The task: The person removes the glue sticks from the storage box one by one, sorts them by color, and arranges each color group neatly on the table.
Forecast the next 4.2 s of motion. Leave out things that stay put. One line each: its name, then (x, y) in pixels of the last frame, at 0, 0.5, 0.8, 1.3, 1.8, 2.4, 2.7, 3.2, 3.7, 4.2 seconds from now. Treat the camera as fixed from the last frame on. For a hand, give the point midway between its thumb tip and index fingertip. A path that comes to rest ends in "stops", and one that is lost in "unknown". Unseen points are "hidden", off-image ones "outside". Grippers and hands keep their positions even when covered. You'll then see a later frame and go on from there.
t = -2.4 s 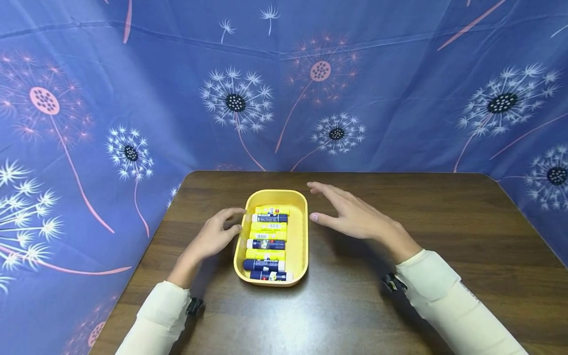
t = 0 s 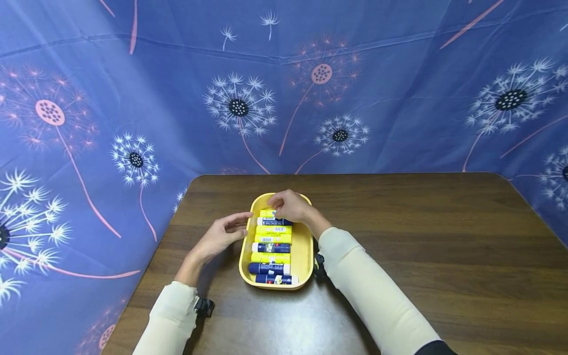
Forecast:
yellow glue stick: (270, 213) (272, 212) (273, 212) (275, 207) (296, 195) (338, 201) (339, 209) (335, 208) (336, 207) (343, 211)
right hand: (276, 211) (276, 213) (276, 211) (276, 202) (299, 186) (345, 193) (345, 202) (342, 206) (342, 206) (344, 188)

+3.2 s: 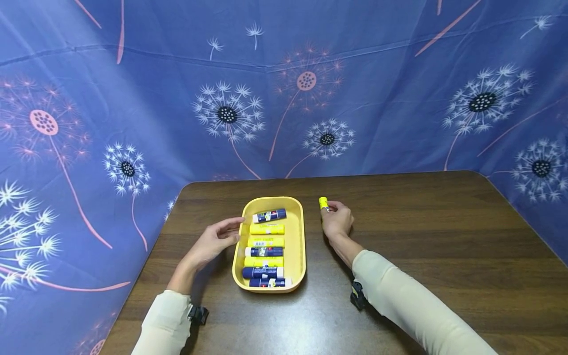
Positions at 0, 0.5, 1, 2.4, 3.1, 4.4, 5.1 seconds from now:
yellow glue stick: (267, 229) (267, 229) (267, 229) (267, 229) (264, 230) (276, 207) (337, 194)
right hand: (332, 207) (332, 207) (333, 190) (265, 220) (265, 231) (276, 203) (342, 189)

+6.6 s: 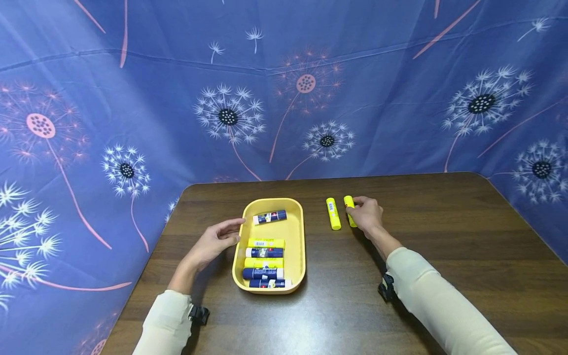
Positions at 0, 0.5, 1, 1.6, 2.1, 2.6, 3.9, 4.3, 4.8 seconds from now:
right hand: (357, 205) (357, 205) (361, 201) (349, 188) (308, 190) (279, 204) (270, 218) (269, 225) (269, 226)

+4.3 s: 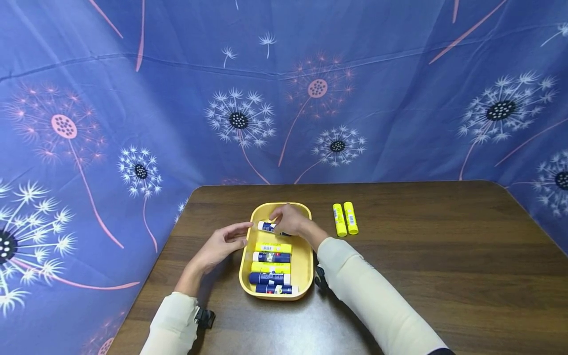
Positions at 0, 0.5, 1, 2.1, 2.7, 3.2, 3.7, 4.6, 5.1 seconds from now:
dark blue glue stick with white end: (273, 228) (272, 229) (273, 228) (273, 229) (276, 218) (287, 206) (307, 213) (334, 254) (339, 269)
right hand: (277, 229) (277, 230) (277, 230) (276, 229) (279, 216) (291, 203) (313, 209) (341, 253) (346, 267)

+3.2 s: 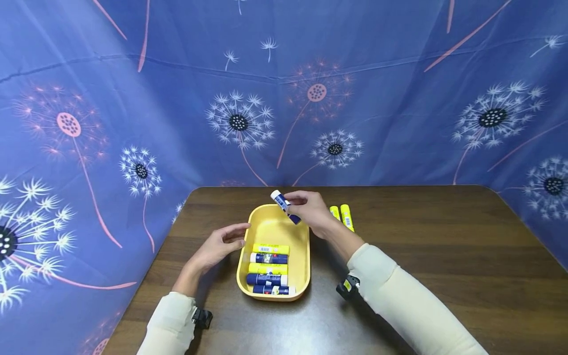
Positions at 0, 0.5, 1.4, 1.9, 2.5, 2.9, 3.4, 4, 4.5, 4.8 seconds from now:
dark blue glue stick with white end: (286, 207) (306, 214) (332, 255) (337, 270) stops
right hand: (289, 205) (311, 210) (339, 254) (344, 268) (341, 269) (340, 271) (340, 271) (350, 237) (317, 206) (292, 213)

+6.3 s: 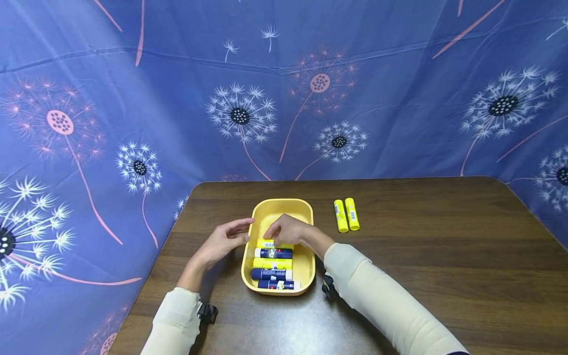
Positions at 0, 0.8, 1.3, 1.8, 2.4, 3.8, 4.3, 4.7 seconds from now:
yellow glue stick: (274, 245) (275, 241) (280, 225) (298, 208) (324, 193) (370, 211) (369, 214) (369, 215)
right hand: (275, 246) (274, 242) (279, 223) (298, 205) (328, 185) (376, 204) stops

